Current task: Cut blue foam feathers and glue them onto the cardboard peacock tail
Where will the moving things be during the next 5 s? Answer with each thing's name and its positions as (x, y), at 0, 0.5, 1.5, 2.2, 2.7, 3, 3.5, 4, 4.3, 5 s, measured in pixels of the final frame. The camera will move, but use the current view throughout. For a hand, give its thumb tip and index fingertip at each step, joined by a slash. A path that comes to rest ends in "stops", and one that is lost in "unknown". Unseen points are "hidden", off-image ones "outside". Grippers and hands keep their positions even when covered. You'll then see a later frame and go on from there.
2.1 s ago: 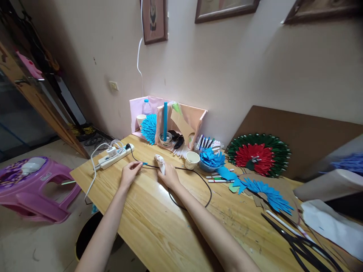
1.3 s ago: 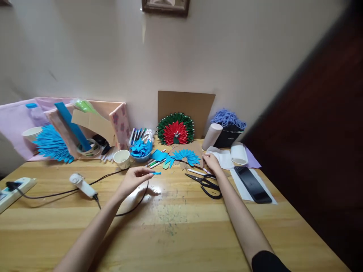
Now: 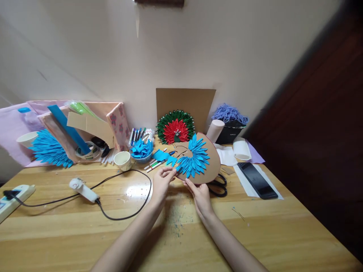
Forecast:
small blue feather: (178, 169) (177, 169) (174, 167) hidden hidden hidden (195, 193) stops
cardboard peacock tail with blue feathers: (197, 159) (197, 160) (195, 162) (181, 166) (184, 178) (182, 178) (180, 175) stops
left hand: (178, 169)/(173, 169) (177, 169)/(172, 170) (176, 169)/(172, 171) (177, 169)/(175, 176) (186, 192)/(185, 192) (187, 189)/(188, 190) (188, 190)/(189, 190) (187, 189)/(187, 191) stops
right hand: (186, 179)/(187, 174) (186, 181)/(185, 175) (184, 183)/(183, 178) (195, 176)/(192, 176) (199, 178)/(200, 185) (203, 183)/(203, 178) (197, 197)/(195, 192) stops

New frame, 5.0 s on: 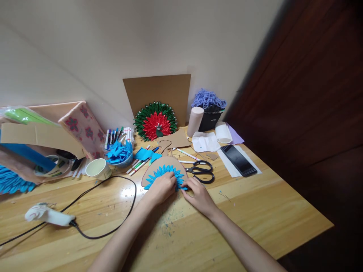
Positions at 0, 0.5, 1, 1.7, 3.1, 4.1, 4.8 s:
left hand: (174, 184)/(174, 187) (174, 183)/(174, 185) (174, 183)/(174, 186) (174, 184)/(175, 184) (151, 177)/(151, 172) (148, 171)/(150, 168) (150, 173)/(153, 171)
right hand: (184, 189)/(181, 188) (185, 188)/(183, 189) (184, 186)/(183, 187) (183, 186)/(182, 188) (202, 207)/(196, 198) (186, 176)/(190, 174) (187, 175)/(189, 177)

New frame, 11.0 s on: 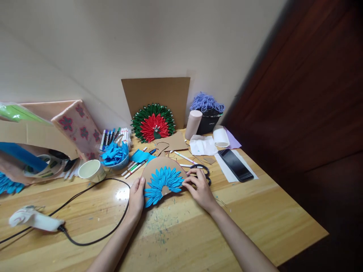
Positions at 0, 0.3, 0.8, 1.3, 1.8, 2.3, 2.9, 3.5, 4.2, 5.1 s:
black smartphone: (235, 165) (235, 165) (235, 165) (235, 165) (235, 165) (235, 165) (235, 165) (235, 165) (235, 165) (230, 157)
right hand: (186, 182)/(184, 183) (185, 182)/(184, 184) (186, 181)/(185, 180) (188, 179)/(188, 176) (183, 180)/(182, 182) (183, 180)/(182, 181) (185, 178)/(185, 181) (182, 181)/(183, 181) (181, 182)/(182, 180) (227, 162)/(236, 155)

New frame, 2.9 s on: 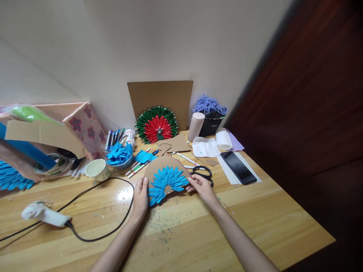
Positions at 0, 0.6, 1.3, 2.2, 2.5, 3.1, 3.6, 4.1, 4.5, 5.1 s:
cardboard peacock tail with blue feathers: (168, 178) (167, 179) (167, 179) (165, 178) (165, 178) (165, 178) (164, 178) (164, 178) (164, 178) (188, 179)
black smartphone: (239, 168) (239, 168) (239, 168) (234, 160) (235, 160) (239, 166) stops
left hand: (150, 179)/(152, 182) (149, 178)/(152, 179) (149, 178)/(152, 179) (150, 178)/(150, 176) (151, 178)/(150, 176) (149, 177)/(149, 177) (150, 177)/(149, 177) (149, 177)/(149, 177) (149, 178)/(149, 176) (172, 173)/(170, 172)
right hand: (187, 179)/(188, 182) (185, 181)/(186, 182) (184, 182)/(185, 181) (230, 164)/(239, 157) (230, 164)/(243, 154) (246, 168)/(252, 168) (243, 171)/(251, 169) (252, 164)/(252, 167) (249, 166)/(250, 166) (257, 161)/(253, 159)

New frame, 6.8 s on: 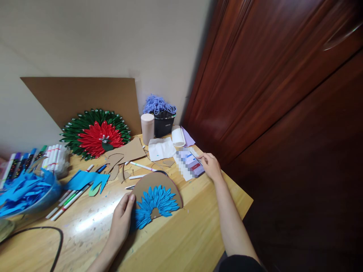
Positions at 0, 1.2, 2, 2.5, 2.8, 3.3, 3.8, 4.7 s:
cardboard peacock tail with blue feathers: (155, 200) (156, 200) (143, 196) (71, 264) (82, 260) stops
black scissors: (145, 181) (145, 181) (146, 185) (146, 188) (147, 182) (143, 186) stops
blue foam sheet pieces: (84, 180) (84, 180) (84, 180) (84, 180) (84, 180) (91, 183) (130, 186) (135, 203)
left hand: (137, 196)/(139, 191) (136, 196)/(139, 190) (122, 194)/(125, 190) (54, 255)/(65, 243) (71, 244)/(78, 227) (77, 188)/(83, 183) (111, 189)/(118, 183) (127, 195)/(130, 195)
right hand: (203, 158)/(198, 159) (187, 168)/(193, 153) (180, 163)/(174, 166) (146, 195)/(141, 192) (144, 187)/(141, 184) (151, 185)/(148, 183) (139, 193)/(133, 193) (136, 200)/(133, 196)

